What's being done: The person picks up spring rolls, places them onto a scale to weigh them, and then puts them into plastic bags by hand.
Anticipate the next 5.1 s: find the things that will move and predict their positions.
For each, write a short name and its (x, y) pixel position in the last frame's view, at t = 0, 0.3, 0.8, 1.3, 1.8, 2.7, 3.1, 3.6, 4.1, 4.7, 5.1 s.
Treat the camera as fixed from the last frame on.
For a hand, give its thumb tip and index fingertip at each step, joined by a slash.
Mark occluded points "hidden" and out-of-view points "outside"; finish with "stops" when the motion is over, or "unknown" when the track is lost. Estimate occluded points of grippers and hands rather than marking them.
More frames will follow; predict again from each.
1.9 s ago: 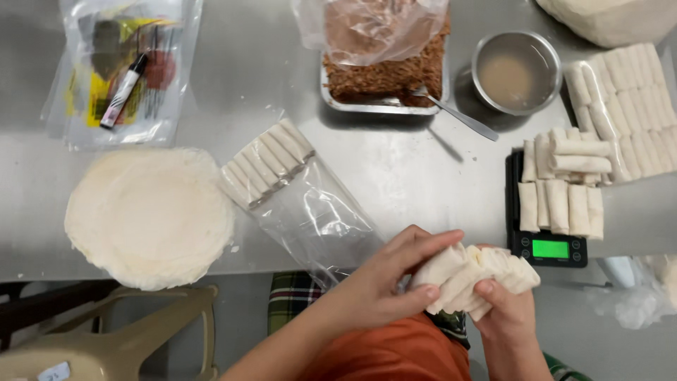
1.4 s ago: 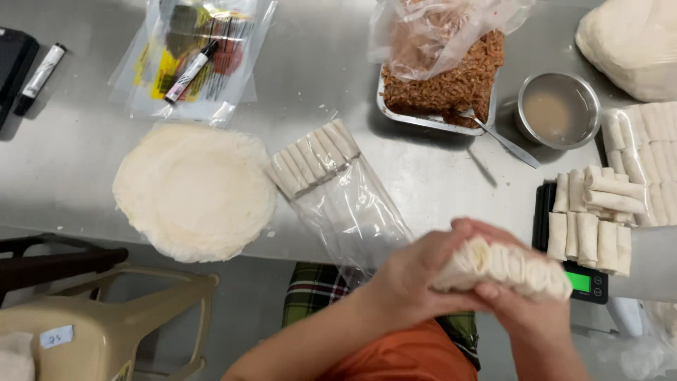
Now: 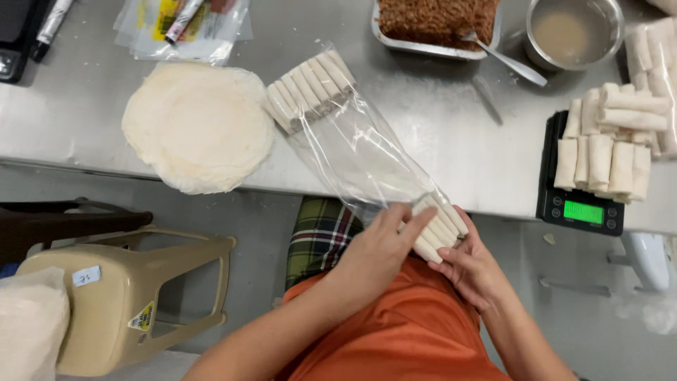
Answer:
clear plastic bag of spring rolls: (358, 143) (355, 140) (362, 143) (363, 153) (373, 158) (381, 139) (373, 139) (373, 131) (374, 115) stops
bunch of about six spring rolls: (437, 228) (421, 211) (373, 169) (328, 139) (323, 137) (342, 122) (339, 120) (336, 121) stops
bunch of three spring rolls: hidden hidden hidden hidden hidden hidden hidden hidden hidden (669, 154) (620, 186)
left hand: (409, 247)/(435, 216) (408, 252)/(430, 226) (421, 253)/(449, 233) (428, 261)/(440, 264) (322, 88)/(324, 73) (333, 154)/(331, 170) (384, 215)/(390, 228) (380, 209)/(385, 234) (384, 155)/(395, 170) (613, 123)/(639, 100) (635, 116)/(644, 118)
right hand: (441, 259)/(450, 214) (424, 249)/(439, 201) (381, 199)/(402, 156) (328, 161)/(357, 127) (315, 159)/(332, 125) (344, 159)/(360, 101) (349, 148)/(357, 97) (350, 159)/(360, 99) (622, 181)/(608, 167) (652, 179)/(669, 156) (617, 202)/(636, 169)

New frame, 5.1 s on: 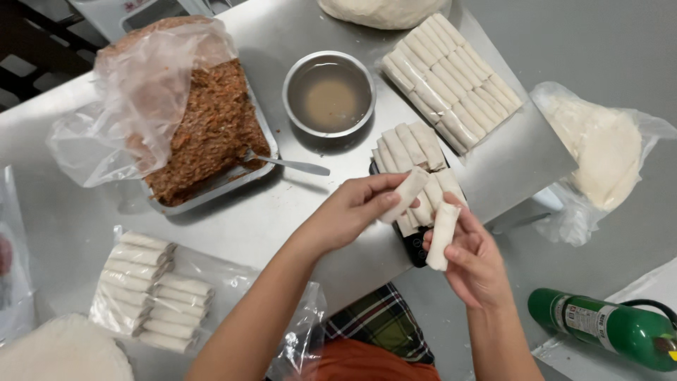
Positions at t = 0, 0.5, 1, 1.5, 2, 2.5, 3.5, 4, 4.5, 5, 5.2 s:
clear plastic bag of spring rolls: (206, 305) (206, 305) (206, 305) (206, 305) (206, 305) (206, 305) (205, 313) (207, 294) (192, 298) (194, 291) (208, 282)
bunch of three spring rolls: (442, 236) (397, 283) (405, 275) (472, 298) (459, 292) (396, 318) (366, 315) (258, 252) (215, 266) (179, 261) (193, 253)
left hand: (399, 200)/(414, 183) (365, 267)/(349, 257) (395, 302)/(386, 274) (412, 242)/(431, 218) (404, 263)/(401, 234) (364, 348)/(364, 325) (328, 318)/(319, 297) (323, 309)/(322, 316) (308, 312)/(313, 312) (330, 307)/(338, 309) (332, 309)/(352, 308)
right hand: (446, 259)/(447, 208) (406, 289)/(393, 254) (407, 293)/(410, 258) (469, 287)/(468, 274) (451, 283)/(446, 260) (376, 330)/(373, 298) (380, 340)/(377, 299) (288, 275)/(288, 240) (219, 303)/(234, 251) (205, 281)/(195, 249) (217, 272)/(202, 242)

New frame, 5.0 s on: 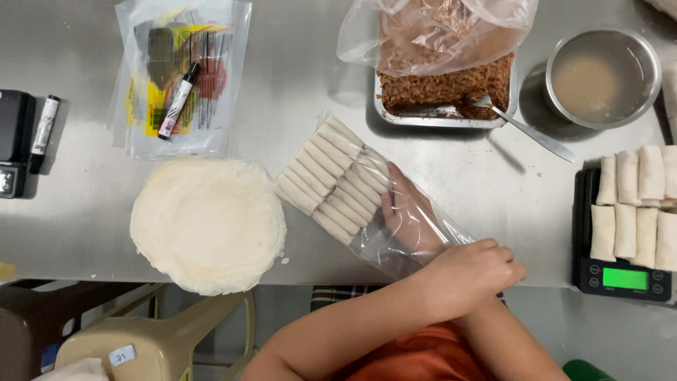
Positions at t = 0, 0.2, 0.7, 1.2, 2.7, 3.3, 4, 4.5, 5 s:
clear plastic bag of spring rolls: (372, 203) (375, 200) (379, 218) stops
bunch of about six spring rolls: hidden hidden hidden (673, 248) (636, 316) (604, 315) (629, 320) (622, 312) (614, 301)
left hand: (491, 283)/(504, 289) (486, 285)/(506, 294) (548, 252)/(561, 245) (628, 241)/(637, 244) (674, 290)/outside (637, 296)/(652, 295) (640, 315)/(667, 285) (592, 241)/(627, 243) (616, 278)/(627, 256)
right hand: (387, 199)/(392, 166) (386, 196)/(383, 161) (584, 328)/(560, 310) (673, 265)/outside (637, 301)/(629, 276) (613, 309)/(602, 282) (630, 303)/(626, 284) (630, 306)/(625, 284) (625, 298)/(625, 280)

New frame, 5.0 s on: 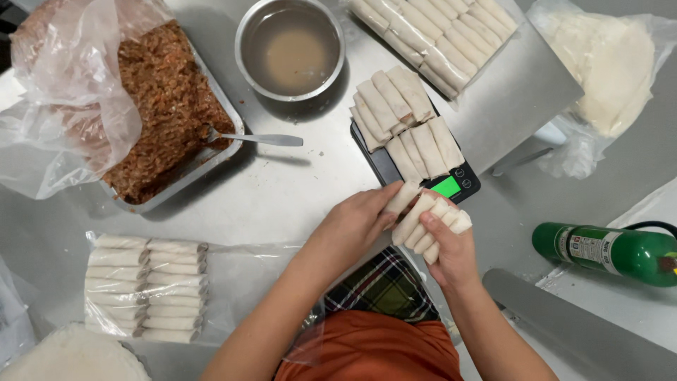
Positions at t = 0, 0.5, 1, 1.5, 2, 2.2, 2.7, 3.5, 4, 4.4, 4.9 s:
clear plastic bag of spring rolls: (201, 293) (201, 293) (201, 293) (201, 293) (201, 293) (201, 293) (201, 293) (201, 293) (201, 311) (199, 296) (182, 314)
bunch of about six spring rolls: (431, 225) (439, 190) (468, 225) (418, 210) (403, 241) (348, 287) outside (258, 314) (328, 336) (247, 308) (134, 342)
left hand: (396, 221)/(399, 191) (438, 221)/(446, 217) (416, 183)/(414, 180) (377, 184)/(387, 175) (341, 231)/(353, 200) (301, 312)/(302, 250) outside (284, 337)/(241, 284) (328, 343)/(310, 300) (318, 341)/(320, 312) (319, 335)/(325, 329)
right hand: (432, 220)/(433, 199) (388, 205)/(382, 181) (474, 215)/(471, 196) (423, 200)/(415, 182) (408, 235)/(399, 208) (381, 269)/(371, 233) outside (300, 300)/(309, 262) (338, 349)/(323, 285) (281, 314)/(271, 260) (173, 344)/(164, 282)

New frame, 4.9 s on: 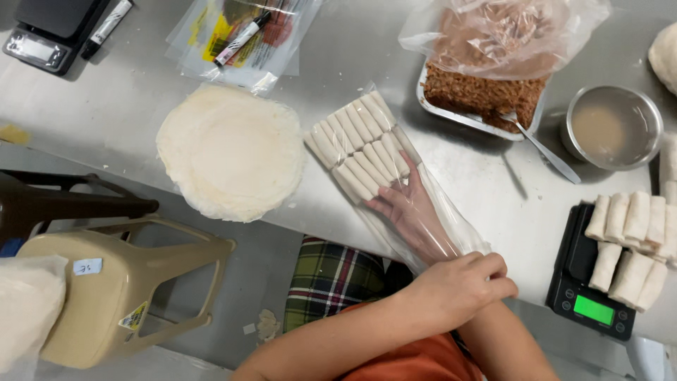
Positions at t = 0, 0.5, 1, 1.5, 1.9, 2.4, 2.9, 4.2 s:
clear plastic bag of spring rolls: (397, 185) (399, 196) (409, 195) (403, 196) (374, 184) (374, 184) (374, 184) (390, 186)
bunch of about six spring rolls: (371, 167) (379, 158) (372, 168) (393, 171) (361, 172) stops
single spring roll: hidden hidden hidden hidden (656, 282) (655, 286) (663, 303) (422, 191)
left hand: (490, 298)/(507, 299) (390, 192)/(396, 180) (361, 154)/(371, 131) (385, 180)/(410, 158) (375, 179)/(398, 152) (373, 176)/(394, 152) (372, 176)/(393, 153) (481, 281)/(508, 283)
right hand: (381, 195)/(400, 156) (388, 192)/(399, 159) (394, 188)/(390, 171) (397, 199)/(389, 185) (583, 321)/(580, 312) (642, 294)/(652, 288) (660, 314)/(654, 301) (421, 218)/(438, 199)

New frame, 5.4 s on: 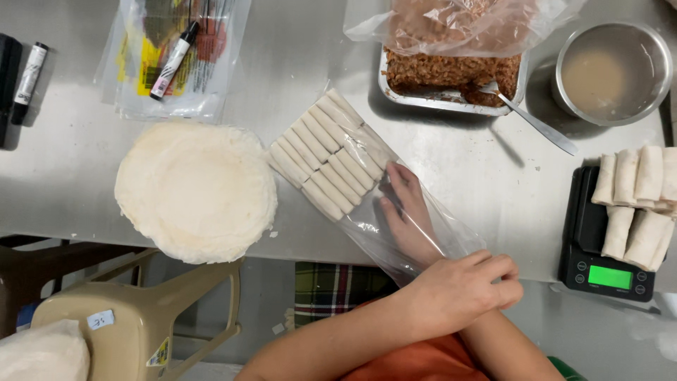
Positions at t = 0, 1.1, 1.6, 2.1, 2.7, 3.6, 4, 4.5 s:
clear plastic bag of spring rolls: (372, 190) (350, 186) (342, 190) stops
bunch of about six spring rolls: (338, 181) (326, 159) stops
single spring roll: (376, 151) (361, 139) stops
pair of spring rolls: hidden hidden hidden (668, 243) outside (605, 305) (604, 297) (632, 291)
left hand: (492, 299)/(496, 306) (391, 282)/(402, 315) (383, 293)/(392, 323) outside (611, 254)/(604, 237) (576, 304)/(586, 279) (579, 297)/(591, 274) (591, 307)/(614, 275)
right hand: (386, 205)/(391, 170) (344, 203)/(331, 204) (324, 214)/(314, 208) (644, 283)/(636, 288) outside (608, 323)/(605, 282) (603, 318)/(610, 275) (606, 304)/(638, 268)

